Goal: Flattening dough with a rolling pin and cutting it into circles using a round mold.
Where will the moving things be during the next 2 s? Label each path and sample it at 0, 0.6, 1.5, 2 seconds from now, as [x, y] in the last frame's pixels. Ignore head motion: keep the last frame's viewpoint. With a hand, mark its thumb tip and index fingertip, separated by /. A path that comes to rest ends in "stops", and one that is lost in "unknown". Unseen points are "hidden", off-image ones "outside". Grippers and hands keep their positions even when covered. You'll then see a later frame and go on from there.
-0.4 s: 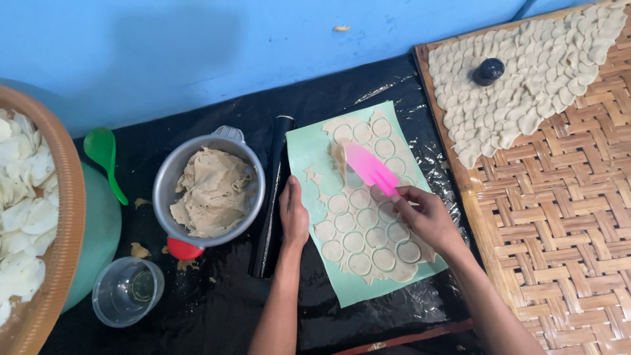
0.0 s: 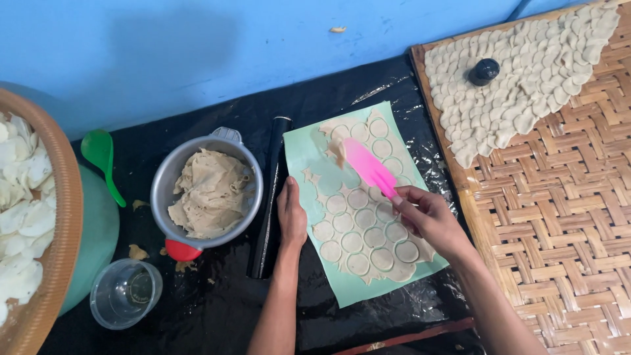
pink spatula: [369, 167] [346, 176] [348, 169] [460, 170]
small bunch of cut dough circles: [336, 150] [313, 169] [317, 154] [434, 145]
left hand: [290, 180]/[301, 168] [307, 185]/[309, 170] [315, 188]/[312, 174] [313, 190]/[310, 176]
right hand: [395, 200]/[386, 200] [370, 204]/[368, 202] [372, 198]/[366, 199] [470, 210]/[471, 203]

